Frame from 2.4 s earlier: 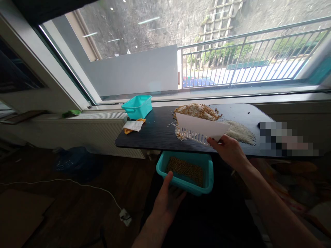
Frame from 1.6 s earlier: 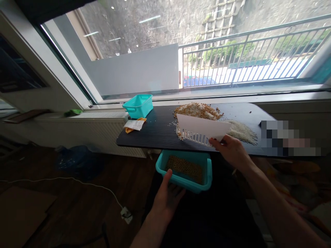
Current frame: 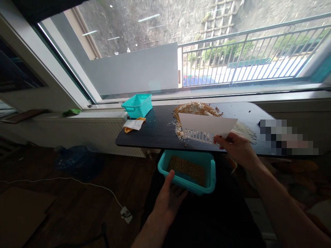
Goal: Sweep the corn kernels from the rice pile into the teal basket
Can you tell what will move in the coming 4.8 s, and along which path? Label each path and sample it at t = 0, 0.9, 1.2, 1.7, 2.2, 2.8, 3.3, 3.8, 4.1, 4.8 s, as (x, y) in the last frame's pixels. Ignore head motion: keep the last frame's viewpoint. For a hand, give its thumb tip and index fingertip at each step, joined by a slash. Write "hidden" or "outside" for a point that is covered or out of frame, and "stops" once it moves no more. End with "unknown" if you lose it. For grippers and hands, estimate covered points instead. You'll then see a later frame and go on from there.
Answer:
white slotted plastic scraper: (206, 128) (204, 127) (206, 129) (210, 131) (210, 133) (204, 133) (207, 129) (205, 132) (206, 128) (199, 129)

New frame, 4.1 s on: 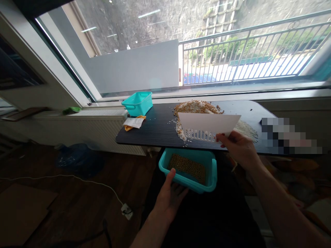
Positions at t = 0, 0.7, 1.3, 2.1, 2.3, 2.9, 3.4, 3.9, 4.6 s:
white slotted plastic scraper: (207, 127) (200, 128) (200, 138) (220, 127) (207, 130) (225, 123) (227, 123) (211, 120) (192, 116)
right hand: (216, 135)/(218, 138) (210, 134)/(211, 139) (205, 146)/(208, 149) (221, 138)/(224, 142) (210, 139)/(213, 143) (224, 132)/(226, 138) (227, 133)/(230, 139) unknown

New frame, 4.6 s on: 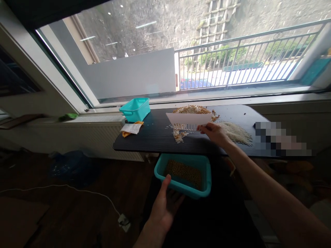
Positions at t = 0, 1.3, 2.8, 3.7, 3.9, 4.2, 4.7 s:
white slotted plastic scraper: (189, 121) (186, 134) (179, 140) (192, 133) (189, 136) stops
right hand: (199, 127)/(198, 129) (199, 137)/(196, 137) (193, 143)/(191, 144) (205, 140)/(203, 141) (202, 141)/(201, 143) stops

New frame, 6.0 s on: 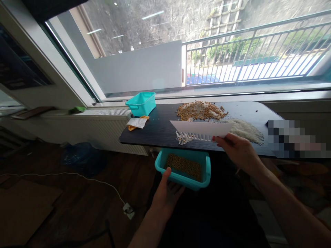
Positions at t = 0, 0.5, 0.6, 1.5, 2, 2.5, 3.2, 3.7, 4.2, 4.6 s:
teal basket with corn kernels: (183, 167) (184, 168) (185, 168) (186, 169) (183, 168) (183, 168) (183, 167) (183, 167) (183, 167) (189, 170)
white slotted plastic scraper: (201, 130) (197, 133) (199, 133) (201, 137) (191, 129) (190, 131) (190, 131) (190, 133) (197, 133) (211, 124)
right hand: (214, 138)/(211, 138) (211, 140)/(208, 139) (212, 140)/(210, 139) (216, 143)/(213, 144) (205, 136)/(206, 140) (205, 137)/(205, 141) (204, 137)/(204, 141) (205, 140)/(206, 144) (212, 139)/(211, 141) (220, 132)/(219, 136)

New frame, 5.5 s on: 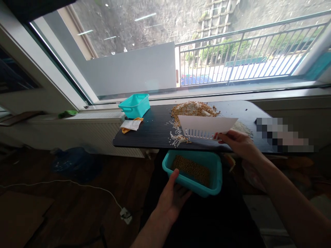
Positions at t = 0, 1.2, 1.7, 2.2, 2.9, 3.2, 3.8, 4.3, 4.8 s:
white slotted plastic scraper: (206, 128) (209, 131) (213, 133) (211, 125) (200, 127) (201, 127) (200, 128) (204, 131) (205, 127)
right hand: (218, 134)/(216, 136) (220, 137)/(219, 139) (224, 141)/(222, 141) (220, 135)/(219, 137) (208, 134)/(209, 139) (208, 134)/(209, 139) (208, 136)/(209, 139) (213, 139)/(213, 141) (213, 134)/(213, 138)

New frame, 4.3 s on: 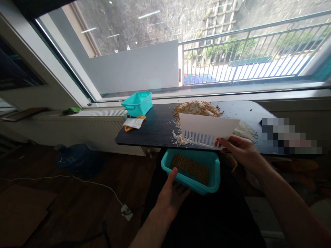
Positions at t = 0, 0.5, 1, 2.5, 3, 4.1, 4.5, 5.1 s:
white slotted plastic scraper: (207, 131) (208, 127) (205, 129) (234, 144) hidden (213, 137) (212, 138) (215, 140)
right hand: (217, 139)/(216, 141) (217, 134)/(216, 138) (217, 135)/(217, 139) (249, 133)/(257, 126) unknown

